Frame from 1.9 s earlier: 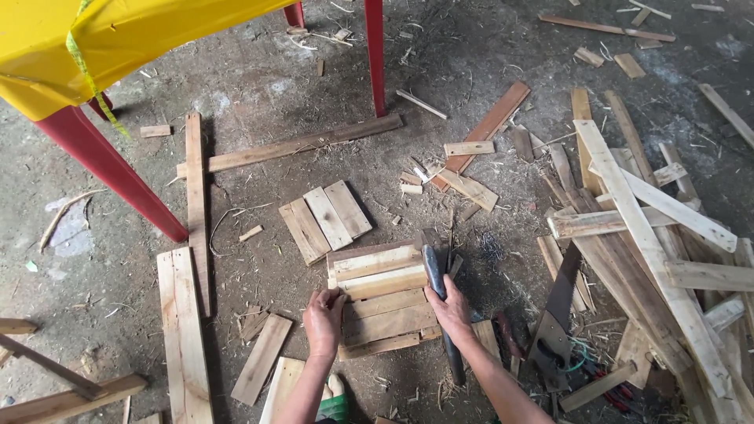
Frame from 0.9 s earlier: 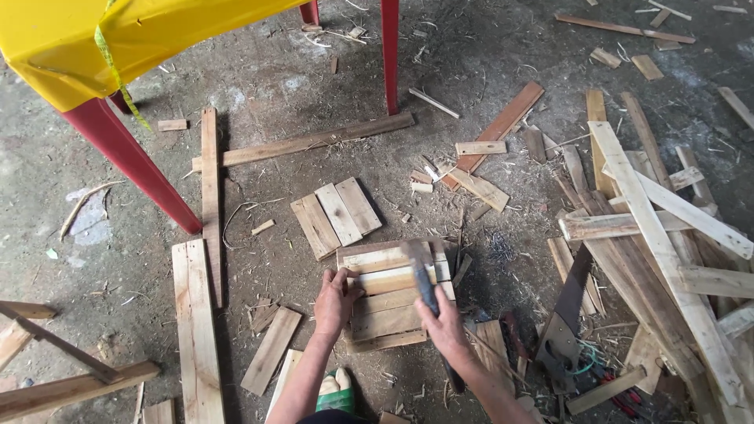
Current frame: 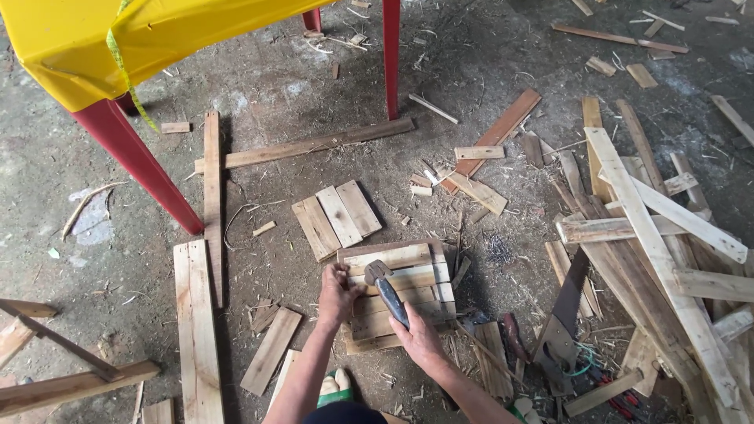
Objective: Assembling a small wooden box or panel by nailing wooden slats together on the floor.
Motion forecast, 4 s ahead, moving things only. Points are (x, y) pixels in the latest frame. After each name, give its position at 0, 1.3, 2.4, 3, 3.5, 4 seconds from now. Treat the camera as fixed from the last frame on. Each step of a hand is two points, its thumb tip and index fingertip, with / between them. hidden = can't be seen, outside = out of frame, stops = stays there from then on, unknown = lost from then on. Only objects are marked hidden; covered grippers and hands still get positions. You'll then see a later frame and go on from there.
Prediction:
claw hammer with dark handle: (390, 297) (378, 295) (372, 279) (407, 294) (405, 298) (382, 299)
left hand: (364, 288)/(344, 269) (363, 289)/(346, 277) (363, 289)/(338, 276) (354, 288)/(348, 285) (356, 290)/(353, 291) (355, 289)/(351, 293)
right hand: (393, 319)/(399, 315) (383, 320)/(392, 317) (382, 304)/(389, 299) (410, 318)/(415, 319) (408, 323)/(414, 323) (386, 324)/(395, 322)

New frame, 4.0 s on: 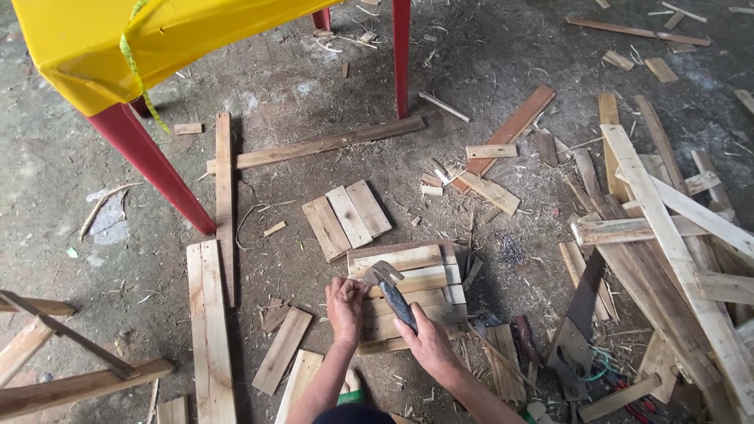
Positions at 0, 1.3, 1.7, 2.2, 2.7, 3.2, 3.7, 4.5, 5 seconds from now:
left hand: (368, 288)/(364, 291) (379, 291)/(367, 276) (378, 294)/(365, 280) (377, 293)/(365, 281) (377, 293)/(364, 276) (376, 293)/(364, 279) (377, 294)/(366, 279) (378, 300)/(365, 277) (375, 292)/(346, 266)

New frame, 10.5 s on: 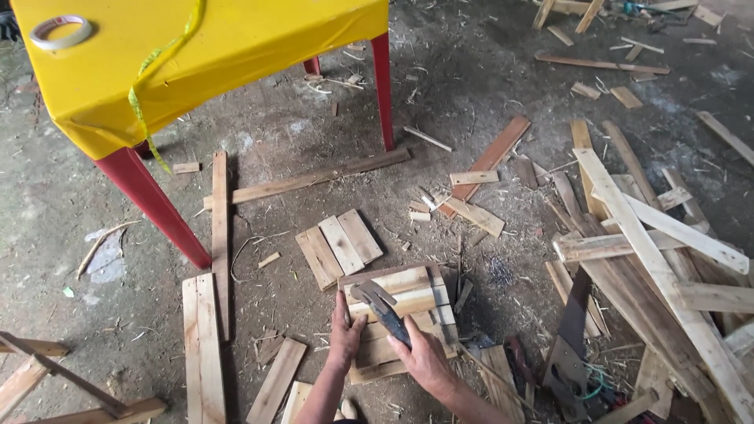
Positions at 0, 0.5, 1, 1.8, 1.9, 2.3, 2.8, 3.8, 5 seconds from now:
claw hammer with dark handle: (386, 314) (383, 314) (376, 320) (379, 319) (376, 316) (400, 321) (386, 317) (374, 321) (380, 313)
right hand: (392, 339)/(399, 329) (390, 337)/(398, 329) (390, 345)/(397, 335) (388, 341)/(395, 331) (388, 340)/(393, 333) (407, 346)/(413, 345) (391, 343)/(398, 334) stops

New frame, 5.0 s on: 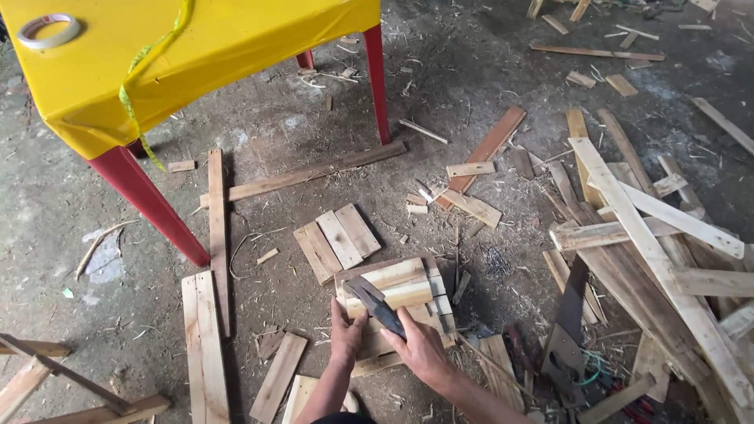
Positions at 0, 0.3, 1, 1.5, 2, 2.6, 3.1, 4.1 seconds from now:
claw hammer with dark handle: (378, 309) (377, 313) (382, 313) (375, 314) (373, 311) (373, 312) (371, 312) (451, 313)
left hand: (364, 318)/(336, 299) (364, 317)/(335, 298) (362, 319)/(334, 300) (361, 319)/(334, 297) (360, 320)/(335, 297) (360, 317)/(333, 296) (359, 318)/(333, 294) (385, 309)/(377, 277)
right hand: (386, 334)/(395, 324) (388, 335)/(393, 324) (389, 334)/(398, 325) (385, 336)/(393, 324) (383, 334)/(393, 320) (384, 335)/(389, 322) (382, 332)/(389, 321) (448, 342)/(447, 342)

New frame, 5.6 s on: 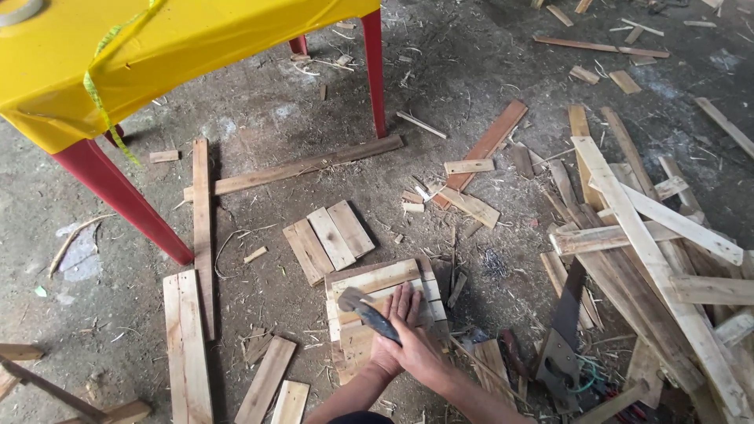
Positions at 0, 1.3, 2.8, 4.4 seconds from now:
claw hammer with dark handle: (371, 316) (362, 320) (359, 313) (356, 303)
left hand: (422, 326)/(418, 293) (418, 323)/(419, 291) (423, 322)/(414, 291) (369, 305)/(390, 284)
right hand: (387, 340)/(390, 325) (380, 334)/(384, 313) (375, 334)/(380, 314) (371, 333)/(374, 313)

